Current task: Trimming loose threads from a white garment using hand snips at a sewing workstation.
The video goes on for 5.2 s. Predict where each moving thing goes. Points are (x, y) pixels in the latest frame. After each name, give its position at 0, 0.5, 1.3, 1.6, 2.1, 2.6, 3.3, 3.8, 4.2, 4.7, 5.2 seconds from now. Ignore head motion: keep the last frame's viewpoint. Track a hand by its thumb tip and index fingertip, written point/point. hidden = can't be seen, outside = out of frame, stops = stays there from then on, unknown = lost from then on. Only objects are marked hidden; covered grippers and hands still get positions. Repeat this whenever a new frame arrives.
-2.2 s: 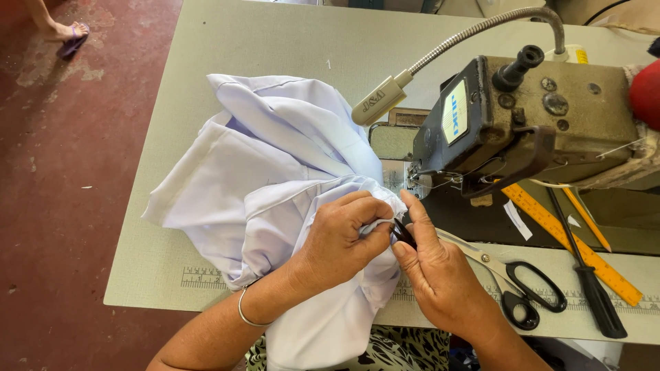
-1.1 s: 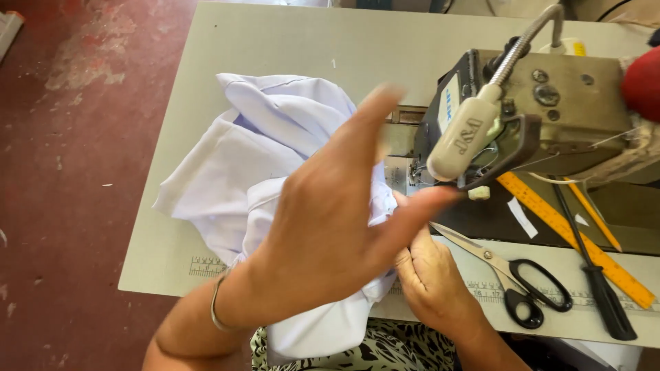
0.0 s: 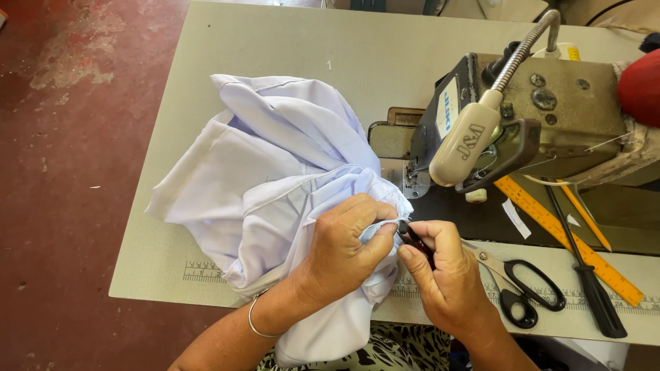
black thread snips: (415, 241) (414, 240) (444, 244) (410, 249) (420, 226) (429, 247) (409, 237) (404, 234) (404, 233) (403, 259) (424, 240)
left hand: (386, 223)/(393, 223) (386, 226)/(393, 225) (384, 227)/(389, 229) (380, 232)/(380, 236) (378, 223)/(382, 227) (383, 218)/(383, 221) (384, 225)/(389, 227) (385, 226)/(392, 227) (385, 226)/(389, 231) (373, 241)/(372, 247) (378, 230)/(371, 236)
right hand: (406, 251)/(411, 227) (406, 251)/(412, 225) (404, 241)/(415, 216) (401, 232)/(398, 221) (396, 215)/(389, 226) (421, 259)/(416, 213) (408, 254)/(411, 203) (415, 243)/(413, 196) (412, 243)/(411, 199) (395, 245)/(398, 234) (400, 224)/(395, 232)

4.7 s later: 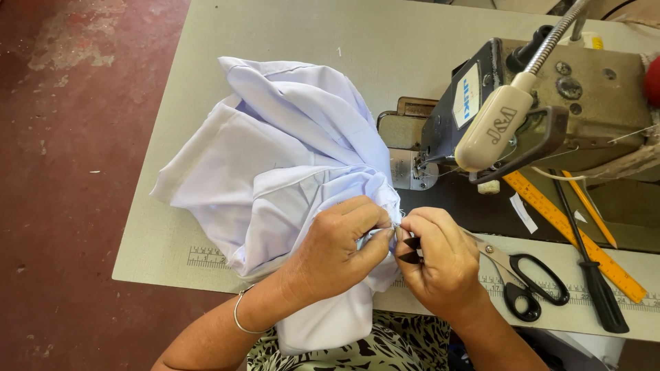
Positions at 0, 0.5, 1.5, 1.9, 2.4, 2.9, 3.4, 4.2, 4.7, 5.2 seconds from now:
black thread snips: (411, 249) (432, 231) (418, 230) (420, 229) (447, 245) (444, 226) (433, 232) (415, 241) stops
left hand: (381, 231)/(380, 237) (386, 220)/(379, 225) (393, 213)/(382, 234) (395, 217)/(386, 238) (399, 229)/(385, 244) (385, 229)/(383, 227) (391, 213)/(367, 235) (391, 226)/(372, 251) (390, 228)/(373, 251) (393, 221)/(379, 245)
right hand: (404, 235)/(406, 224) (409, 215)/(403, 223) (427, 239)/(438, 184) (424, 235)/(432, 187) (422, 226)/(424, 221) (417, 214)/(409, 213) (433, 263)/(448, 201) (427, 255)/(438, 200) (427, 250)/(435, 198) (427, 254)/(438, 203)

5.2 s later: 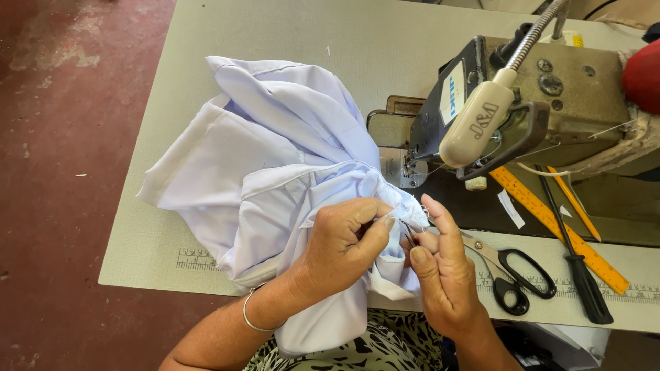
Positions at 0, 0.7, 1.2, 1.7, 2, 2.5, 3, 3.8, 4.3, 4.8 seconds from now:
black thread snips: (411, 238) (410, 239) (408, 234) (435, 252) (430, 249) (420, 237) (415, 243) (430, 262) (436, 204) (383, 257)
left hand: (385, 218)/(371, 241) (387, 222)/(373, 247) (385, 224)/(366, 247) (382, 233)/(371, 252) (365, 245)/(347, 263) (350, 225)/(342, 229) (348, 232)/(352, 231) (350, 243)/(355, 258) (373, 242)/(369, 247) (360, 199)/(336, 222)
right hand: (419, 250)/(429, 199) (417, 248)/(428, 198) (413, 241)/(421, 196) (400, 239)/(408, 226) (417, 227)/(410, 218) (394, 232)/(388, 226) (380, 243)/(385, 223) (403, 252)/(392, 244) (394, 206)/(396, 181) (399, 263)/(397, 214)

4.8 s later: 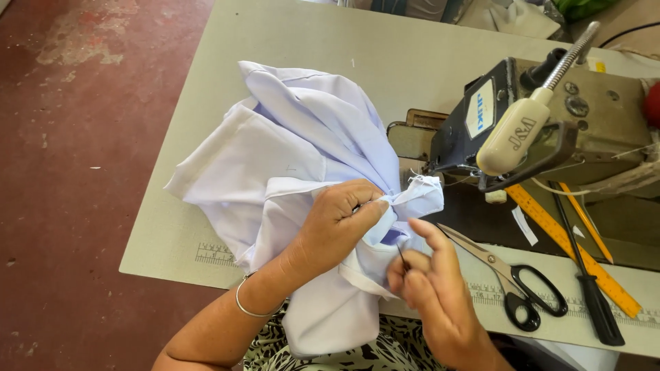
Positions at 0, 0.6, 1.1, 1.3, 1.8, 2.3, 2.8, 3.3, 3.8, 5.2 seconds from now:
black thread snips: (403, 260) (408, 235) (410, 233) (409, 232) (402, 232) (434, 255) (440, 229) (470, 249) (413, 239) (414, 232)
left hand: (383, 202)/(360, 223) (384, 211)/(366, 234) (386, 216)/(378, 238) (386, 219)/(380, 240) (383, 222)/(379, 242) (380, 240)/(365, 243) (370, 232)/(364, 233) (378, 201)/(349, 219) (387, 203)/(361, 225) (391, 211)/(375, 235)
right hand: (419, 266)/(418, 219) (416, 241)/(411, 214) (419, 243)/(415, 216) (416, 243)/(416, 218) (409, 244)/(413, 218) (399, 249)/(401, 240) (406, 221)/(404, 222) (481, 257)/(445, 226) (409, 248)/(413, 226) (423, 242)/(420, 236)

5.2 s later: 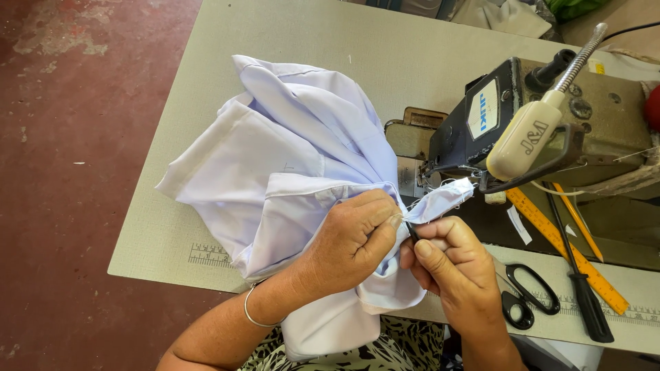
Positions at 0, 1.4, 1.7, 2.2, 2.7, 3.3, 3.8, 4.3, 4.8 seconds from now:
white garment: (303, 185) (302, 187) (301, 182) (303, 198) (303, 195) (306, 196) (306, 197) (306, 194) (306, 202)
black thread snips: (414, 234) (511, 243) (494, 277) (465, 247) (482, 251) (469, 235) (466, 235) (490, 235) (413, 311)
left hand: (392, 215)/(377, 238) (392, 236)/(379, 238) (356, 230)/(352, 224) (362, 301)/(366, 281) (380, 243)/(377, 256) (399, 257)/(395, 247) (401, 232)/(398, 251) (388, 241)/(360, 260) (398, 246)/(346, 261)
right hand: (422, 244)/(419, 238) (478, 273)/(454, 228) (430, 311)/(444, 259) (432, 248)/(423, 242) (440, 254)/(438, 232) (429, 238)/(426, 232) (430, 240)/(426, 238) (460, 247)/(457, 215) (401, 319)/(391, 329)

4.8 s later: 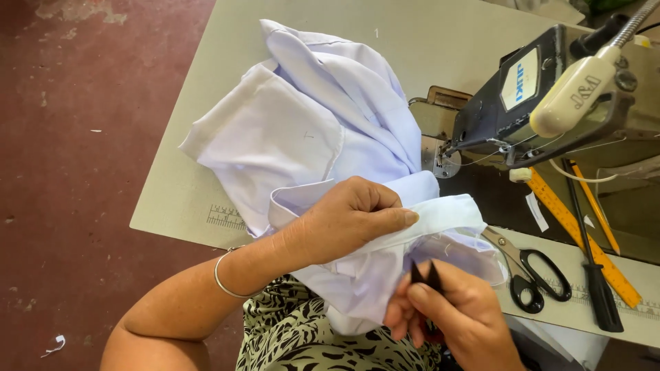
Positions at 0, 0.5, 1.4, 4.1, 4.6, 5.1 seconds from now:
white garment: (328, 165) (322, 166) (311, 168) (217, 166) (287, 173) (320, 180)
black thread snips: (426, 282) (405, 273) hidden hidden (485, 225) (481, 213)
left hand: (417, 215)/(365, 226) (413, 216)/(363, 231) (371, 231)/(374, 231) (347, 196)/(361, 134) (323, 191)/(334, 161) (395, 298)/(390, 254)
right hand: (413, 289)/(403, 299) (396, 275)/(376, 278) unknown

